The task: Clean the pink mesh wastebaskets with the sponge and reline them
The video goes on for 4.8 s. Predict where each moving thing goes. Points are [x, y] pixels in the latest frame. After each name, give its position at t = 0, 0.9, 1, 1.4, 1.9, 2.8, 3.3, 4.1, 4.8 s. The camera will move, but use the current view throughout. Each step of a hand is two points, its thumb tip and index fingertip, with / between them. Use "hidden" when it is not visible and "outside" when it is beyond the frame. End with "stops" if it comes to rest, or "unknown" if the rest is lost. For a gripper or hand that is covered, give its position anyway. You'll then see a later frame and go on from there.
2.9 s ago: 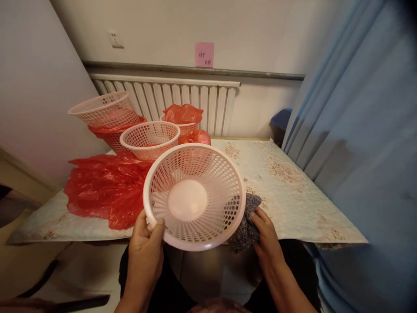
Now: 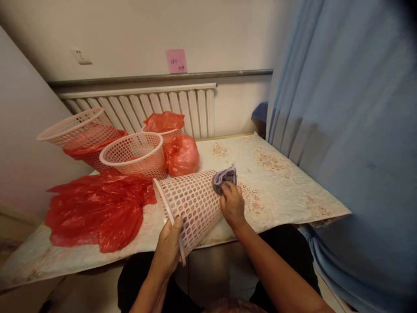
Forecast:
pink mesh wastebasket: [191, 209] [197, 209] [192, 208] [193, 199] [201, 205] [201, 198] [198, 198] stops
gray sponge cloth with purple trim: [224, 179] [206, 187] [214, 181] [224, 184] [207, 186] [197, 197] [200, 187] [194, 199] [198, 191]
left hand: [180, 215]/[184, 207] [177, 205]/[192, 203] [183, 212]/[195, 211] [202, 222]/[207, 223] [184, 209]/[192, 207] [182, 203]/[189, 204] [183, 212]/[194, 209] unknown
right hand: [225, 195]/[219, 185] [207, 203]/[200, 193] [215, 197]/[209, 187] [222, 196]/[218, 186] [210, 203]/[202, 194] [194, 221]/[188, 208] [203, 204]/[195, 196] [195, 220]/[188, 207] [199, 210]/[192, 202]

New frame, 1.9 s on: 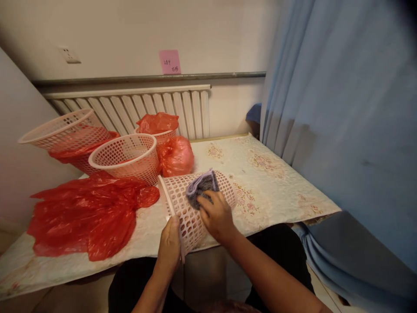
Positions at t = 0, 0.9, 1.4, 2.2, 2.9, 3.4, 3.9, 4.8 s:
pink mesh wastebasket: [195, 209] [195, 201] [192, 201] [192, 201] [192, 201] [189, 202] [196, 208] [192, 204]
gray sponge cloth with purple trim: [201, 189] [190, 201] [194, 189] [188, 202] [192, 193] [230, 178] [189, 201] [231, 174]
right hand: [205, 206]/[197, 196] [188, 225]/[181, 212] [197, 207]/[189, 199] [189, 224]/[181, 210] [193, 214]/[186, 205] [228, 187]/[226, 178] [190, 227]/[181, 214] [230, 184]/[228, 175]

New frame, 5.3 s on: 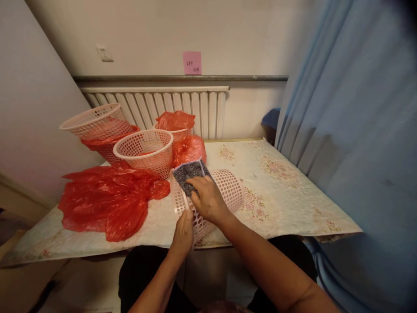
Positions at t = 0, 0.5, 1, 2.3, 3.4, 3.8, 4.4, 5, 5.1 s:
gray sponge cloth with purple trim: [190, 175] [204, 201] [202, 195] [237, 176] [201, 195] [200, 188] [208, 187] [206, 187] [201, 188]
left hand: [189, 209]/[198, 204] [186, 206]/[197, 209] [189, 219]/[197, 226] [186, 212]/[198, 211] [179, 201]/[190, 200] [184, 213]/[195, 212] [187, 200]/[198, 201] stops
right hand: [195, 191]/[186, 181] [206, 226]/[197, 215] [198, 222]/[194, 204] [240, 189]/[232, 178] [200, 219]/[189, 207] [200, 209]/[189, 199] [207, 205]/[197, 196] [208, 205]/[198, 194] [202, 209]/[192, 199]

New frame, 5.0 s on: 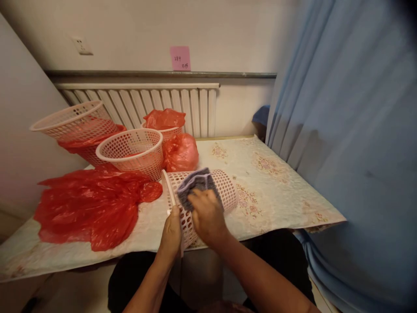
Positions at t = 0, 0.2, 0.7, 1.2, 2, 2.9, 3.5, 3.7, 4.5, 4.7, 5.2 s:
gray sponge cloth with purple trim: [197, 188] [192, 189] [235, 175] [174, 171] [188, 189] [192, 190] [198, 191] [193, 192] [185, 168] [175, 177] [179, 182]
left hand: [176, 204]/[189, 203] [176, 205]/[186, 203] [179, 207]/[193, 208] [177, 207]/[191, 207] [176, 211]/[190, 211] [174, 207]/[186, 212] unknown
right hand: [200, 207]/[190, 196] [194, 211]/[182, 201] [237, 183]/[232, 174] [183, 180]/[173, 170] [187, 209]/[177, 197] [193, 211]/[182, 201] [200, 210]/[190, 199] [196, 214]/[185, 205] [189, 176]/[180, 168] [179, 192]/[168, 180] [181, 197]/[171, 184]

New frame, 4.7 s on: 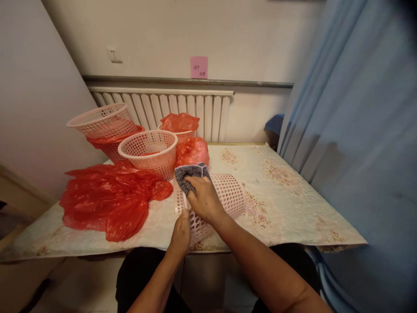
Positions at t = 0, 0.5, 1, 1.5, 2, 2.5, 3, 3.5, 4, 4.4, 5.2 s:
pink mesh wastebasket: [208, 203] [207, 200] [210, 210] [206, 208] [209, 207] [205, 209] [208, 207] [209, 202] [207, 206] [207, 206] [200, 210]
gray sponge cloth with purple trim: [191, 177] [194, 182] [196, 190] [243, 183] [211, 189] [231, 177] [195, 190] [195, 183] [220, 183] [217, 186] [228, 180]
left hand: [188, 206]/[200, 209] [187, 214]/[199, 213] [189, 208]/[200, 210] [189, 208]/[202, 211] [187, 208]/[200, 210] [188, 209]/[202, 211] [185, 203]/[197, 205] [185, 215]/[195, 212] [187, 209]/[197, 213] [186, 211]/[196, 214] [189, 217]/[197, 223]
right hand: [193, 191]/[184, 179] [195, 196]/[186, 183] [196, 208]/[186, 195] [244, 194]/[237, 183] [215, 209]/[204, 199] [231, 188]/[224, 178] [195, 209]/[186, 195] [195, 199]/[186, 185] [224, 200]/[215, 190] [217, 204]/[209, 192] [226, 190]/[224, 181]

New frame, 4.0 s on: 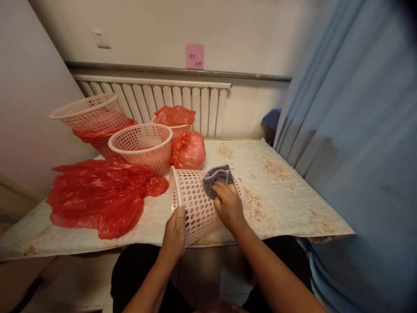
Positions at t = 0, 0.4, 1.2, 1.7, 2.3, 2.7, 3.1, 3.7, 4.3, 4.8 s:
pink mesh wastebasket: [203, 203] [203, 203] [196, 207] [195, 207] [196, 207] [197, 202] [199, 198] [200, 197] [197, 199] [202, 196]
gray sponge cloth with purple trim: [217, 179] [213, 183] [225, 176] [182, 175] [190, 194] [191, 192] [211, 183] [200, 187] [201, 166] [191, 191]
left hand: [183, 207]/[193, 210] [182, 208]/[192, 210] [184, 214]/[193, 220] [184, 218]/[190, 226] [180, 214]/[191, 216] [179, 211]/[192, 216] [180, 203]/[191, 210] [179, 205]/[191, 209] [180, 207]/[189, 216] [177, 197]/[189, 199]
right hand: [221, 197]/[212, 186] [214, 201]/[205, 188] [223, 186]/[220, 177] [185, 184]/[179, 175] [187, 211]/[183, 199] [189, 209]/[182, 197] [214, 199]/[206, 189] [206, 206]/[195, 196] [203, 174]/[195, 166] [189, 209]/[181, 195]

